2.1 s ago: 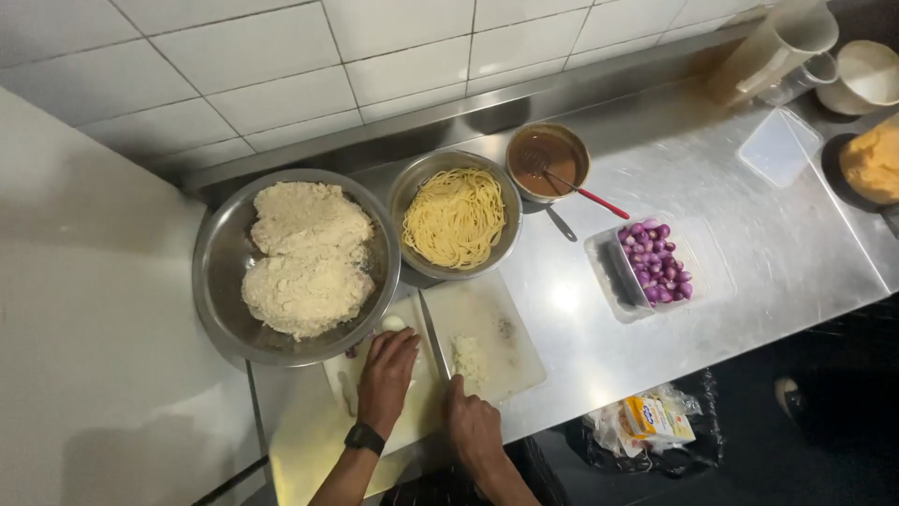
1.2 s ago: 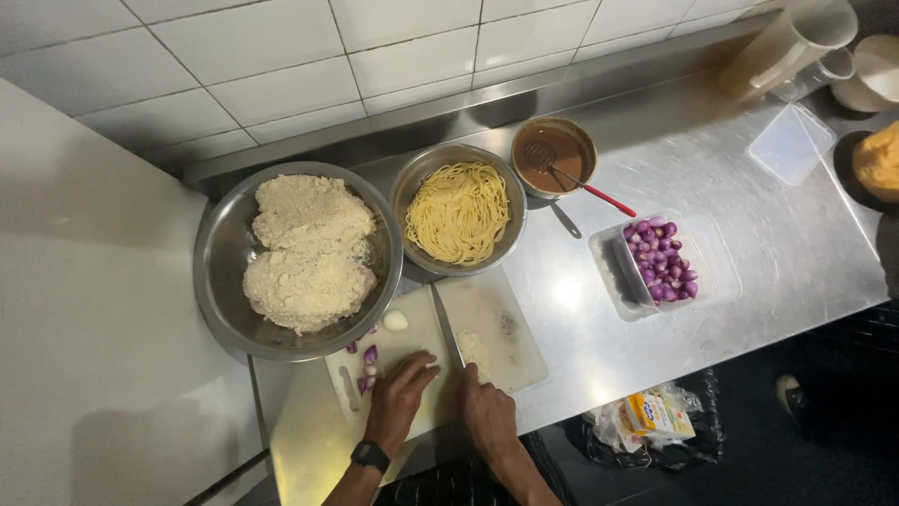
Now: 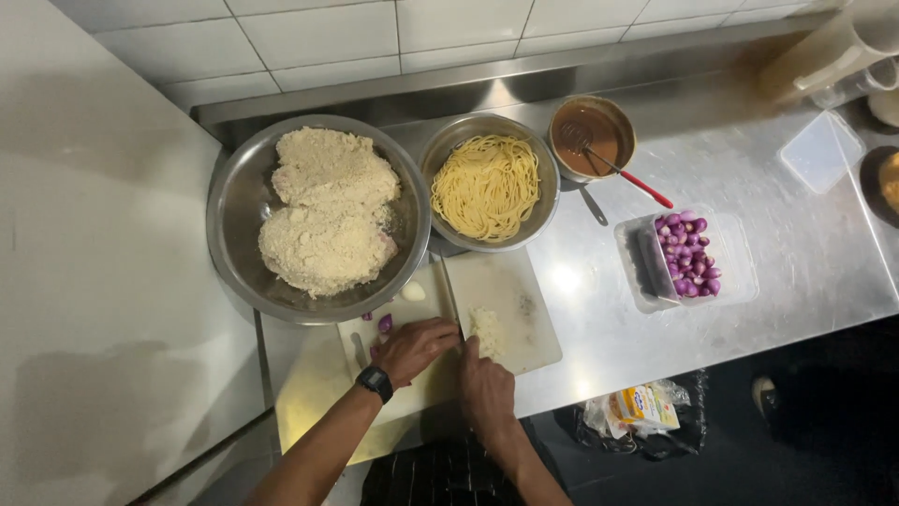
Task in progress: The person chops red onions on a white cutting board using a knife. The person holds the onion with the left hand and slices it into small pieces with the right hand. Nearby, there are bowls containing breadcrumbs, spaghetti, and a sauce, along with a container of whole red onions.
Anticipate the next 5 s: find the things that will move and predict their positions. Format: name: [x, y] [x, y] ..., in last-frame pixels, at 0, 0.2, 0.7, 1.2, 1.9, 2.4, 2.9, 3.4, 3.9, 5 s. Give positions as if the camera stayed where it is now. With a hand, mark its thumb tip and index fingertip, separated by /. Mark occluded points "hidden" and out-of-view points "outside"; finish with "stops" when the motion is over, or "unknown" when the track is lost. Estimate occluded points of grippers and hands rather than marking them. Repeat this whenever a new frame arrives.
kitchen knife: [457, 312] [455, 311] [455, 310] [451, 311] [478, 312] [465, 321] [458, 325] [456, 325] stops
left hand: [431, 349]/[454, 345] [419, 363]/[454, 345] [432, 342]/[452, 343] [428, 344]/[446, 347] [434, 342]/[469, 344] [427, 354]/[461, 357] [435, 359]/[460, 352] [429, 352]/[447, 360] [449, 354]/[463, 359] [428, 357]/[428, 365]
right hand: [472, 369]/[476, 339] [472, 364]/[475, 338] [470, 373]/[474, 335] [467, 367]/[472, 338] [484, 359]/[493, 361] [474, 365]/[481, 369] [479, 375]/[481, 362] [474, 383]/[476, 366] [462, 380]/[469, 364] [461, 399]/[467, 370]

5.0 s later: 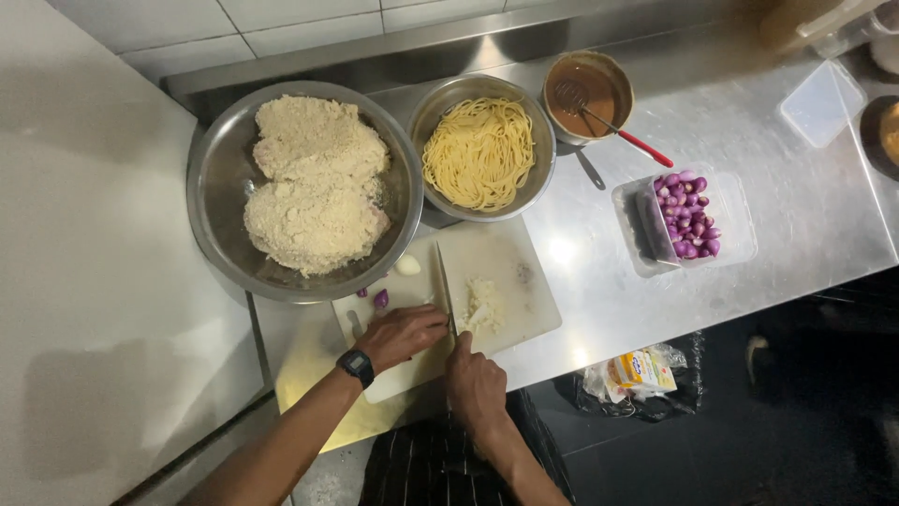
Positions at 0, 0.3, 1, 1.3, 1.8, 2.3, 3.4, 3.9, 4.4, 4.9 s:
kitchen knife: [448, 302] [445, 298] [443, 295] [442, 297] [434, 269] [450, 294] [464, 293] [460, 283] stops
left hand: [427, 331]/[427, 339] [418, 334]/[439, 336] [428, 329]/[417, 338] [421, 331]/[419, 343] [459, 318]/[460, 321] [460, 309]/[454, 304] [452, 319]/[463, 327] [440, 323]/[444, 335] [433, 320]/[449, 325] [421, 325]/[451, 328]
right hand: [463, 372]/[467, 343] [455, 355]/[460, 338] [450, 348]/[454, 336] [445, 349]/[451, 335] [437, 356]/[439, 366] [464, 355]/[468, 329] [484, 366]/[485, 333] [475, 343]/[480, 317] [469, 345]/[474, 320] [468, 345]/[472, 320]

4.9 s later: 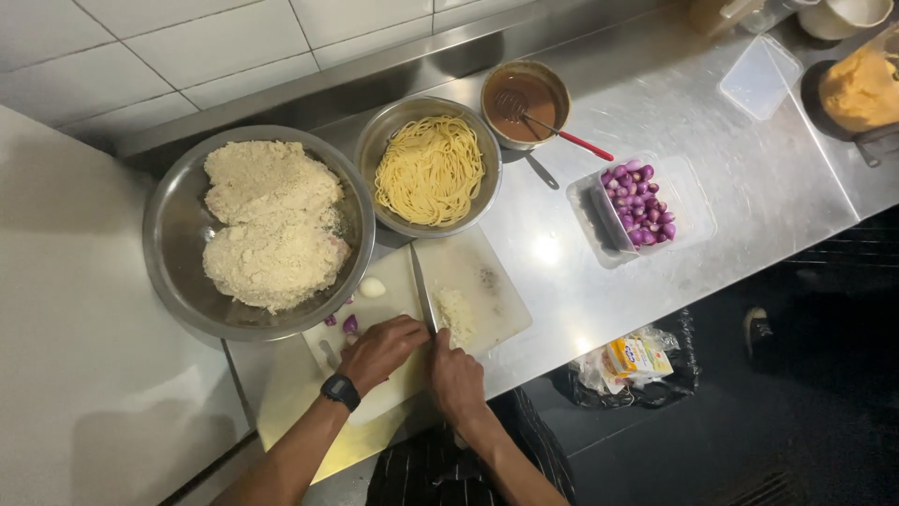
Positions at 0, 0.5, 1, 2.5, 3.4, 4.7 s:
peeled white garlic clove: [372, 287] [387, 296] hidden hidden hidden [433, 315]
left hand: [394, 346]/[421, 345] [377, 318]/[390, 292] [404, 330]/[434, 326] [419, 325]/[425, 335] [404, 327]/[425, 331] [413, 327]/[422, 324]
right hand: [443, 359]/[445, 334] [426, 361]/[434, 342] [469, 358]/[463, 345] [453, 337]/[452, 319] [451, 336]/[448, 313] [443, 357]/[440, 329]

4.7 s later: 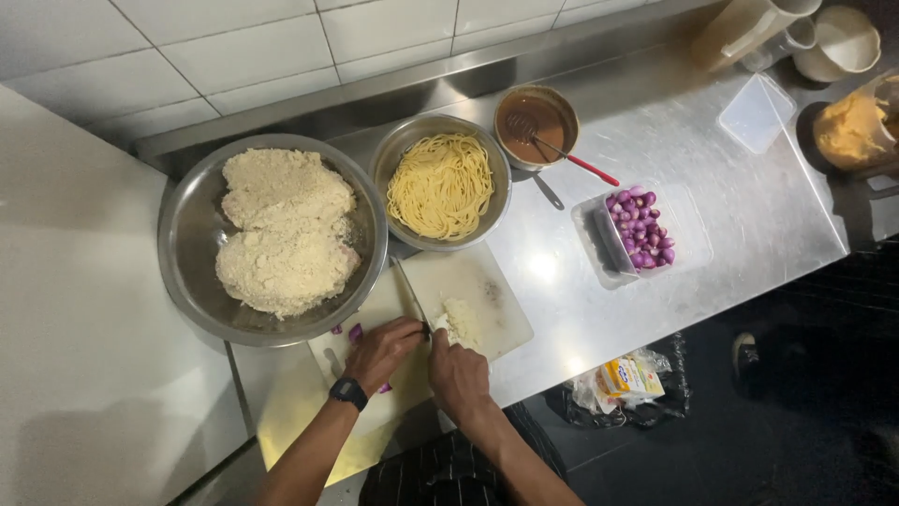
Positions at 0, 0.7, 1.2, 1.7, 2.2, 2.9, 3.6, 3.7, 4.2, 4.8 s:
kitchen knife: [419, 309] [421, 309] [453, 306] [446, 314] [440, 313] [439, 310] [432, 311] [431, 315] [422, 316] [443, 311]
peeled white garlic clove: [437, 326] [439, 325] [447, 342] [432, 346] [422, 347] [422, 343] [418, 348] [420, 347] [416, 345] [423, 341]
left hand: [417, 337]/[426, 335] [421, 341]/[430, 341] [427, 340]/[439, 341] [422, 356]/[430, 340] [425, 368]/[425, 371] [422, 364]/[430, 324] [415, 364]/[422, 330] [417, 364]/[423, 333] [420, 367]/[420, 326] [429, 362]/[435, 346]
right hand: [443, 368]/[442, 341] [441, 358]/[440, 343] [466, 341]/[472, 346] [464, 356]/[467, 353] [459, 354]/[467, 347] [464, 356]/[462, 339] [456, 355]/[455, 341] [457, 360]/[455, 338] [457, 359]/[451, 337] [472, 355]/[466, 338]

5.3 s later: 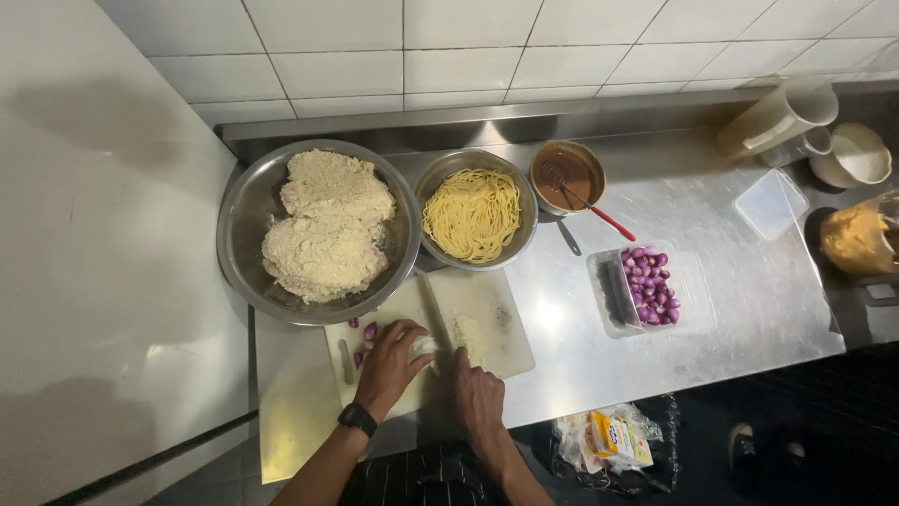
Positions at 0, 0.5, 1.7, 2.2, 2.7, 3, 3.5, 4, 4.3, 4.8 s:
kitchen knife: [444, 325] [446, 325] [441, 327] [434, 333] [436, 341] [433, 335] [430, 341] stops
left hand: [431, 355]/[425, 336] [417, 375]/[425, 341] [409, 329]/[414, 331] [431, 361]/[429, 338] [421, 357]/[425, 356] [421, 362]/[429, 355] [417, 354]/[420, 352] [407, 357]/[416, 355] [410, 354]/[409, 359] [419, 356]/[420, 350]
right hand: [463, 373]/[464, 353] [468, 379]/[468, 357] [465, 370]/[464, 354] [463, 381]/[460, 366] [461, 383]/[460, 378] [455, 389]/[458, 362] [449, 384]/[452, 374] [438, 403]/[447, 372] [439, 404]/[446, 368] [440, 384]/[445, 375]

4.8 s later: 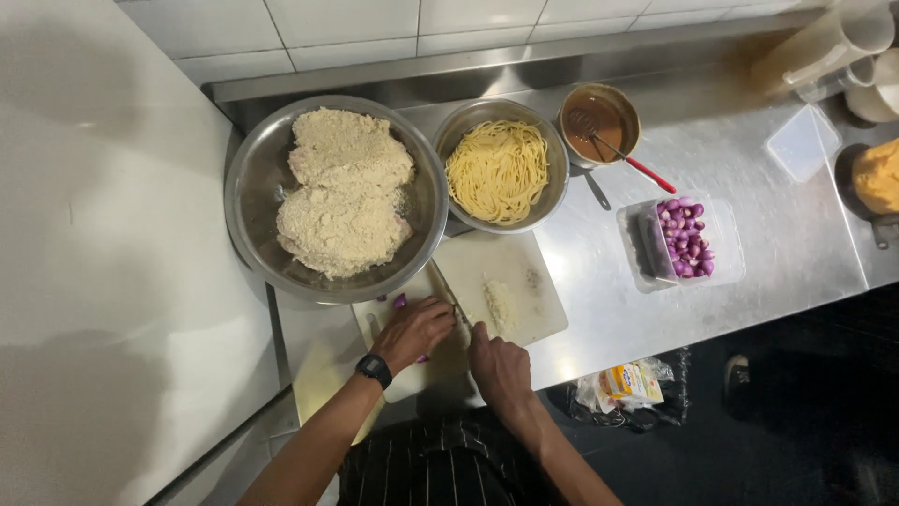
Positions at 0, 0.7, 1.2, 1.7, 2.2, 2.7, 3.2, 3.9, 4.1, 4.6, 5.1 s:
kitchen knife: [458, 306] [455, 309] [453, 311] [454, 314] [448, 314] [448, 315] [445, 315] [440, 311] [438, 314] stops
small purple onion piece: [400, 301] [400, 301] [400, 301] [400, 301] [400, 301] [400, 301] [400, 301] [400, 301] [400, 301] [414, 333] hidden
left hand: [458, 327]/[457, 320] [461, 326]/[454, 328] [462, 330]/[455, 327] [447, 330]/[454, 325] [444, 324]/[457, 314] [441, 332]/[451, 324] [440, 328]/[447, 323] [440, 340]/[440, 339] [437, 332]/[440, 337] [425, 325]/[435, 328] [424, 330]/[433, 333]
right hand: [478, 352]/[482, 343] [475, 356]/[478, 347] [470, 361]/[473, 345] [475, 364]/[477, 356] [468, 364]/[469, 349] [463, 363]/[468, 355] [459, 367]/[465, 351] [452, 359]/[458, 349] [451, 363]/[455, 345] [452, 362]/[455, 349] [444, 366]/[448, 352]

